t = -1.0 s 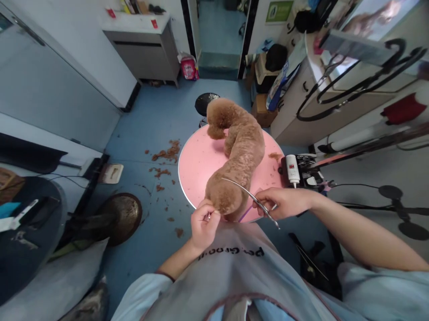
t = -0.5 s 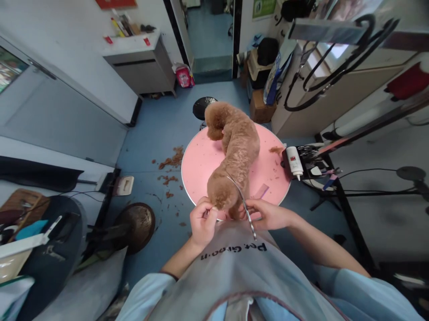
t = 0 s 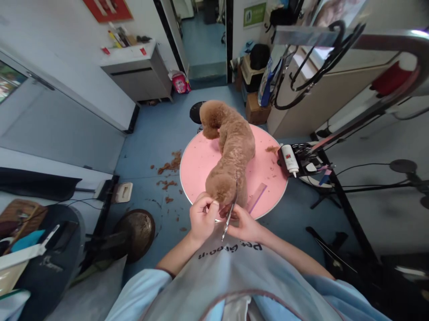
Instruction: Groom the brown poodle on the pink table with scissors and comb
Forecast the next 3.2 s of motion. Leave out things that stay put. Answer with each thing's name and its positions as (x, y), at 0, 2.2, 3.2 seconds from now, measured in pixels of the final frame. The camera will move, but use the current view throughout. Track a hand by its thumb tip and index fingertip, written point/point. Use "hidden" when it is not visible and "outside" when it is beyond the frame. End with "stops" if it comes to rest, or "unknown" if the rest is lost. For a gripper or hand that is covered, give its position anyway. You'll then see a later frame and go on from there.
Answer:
curved steel grooming scissors: (232, 209) (226, 226) (214, 214)
brown poodle: (235, 150) (218, 147) (210, 147)
left hand: (216, 200)/(215, 211) (266, 161)/(260, 164) (237, 182)/(249, 181)
right hand: (222, 225)/(222, 216) (227, 260)/(224, 237) (205, 236)/(210, 222)

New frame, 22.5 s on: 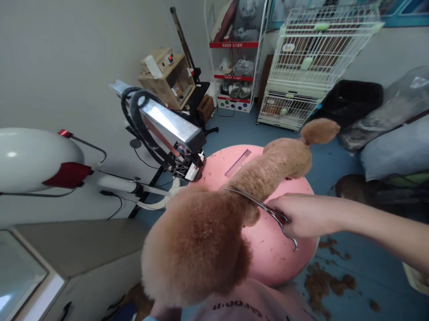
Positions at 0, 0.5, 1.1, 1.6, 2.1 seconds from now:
curved steel grooming scissors: (265, 208) (269, 198) (270, 282) (254, 286) (272, 278)
brown poodle: hidden hidden (251, 207) (249, 248) (255, 254)
right hand: (293, 226)/(279, 227) (289, 213)/(277, 212) (260, 295)/(262, 284) (246, 299)/(248, 286) (262, 297)/(260, 277)

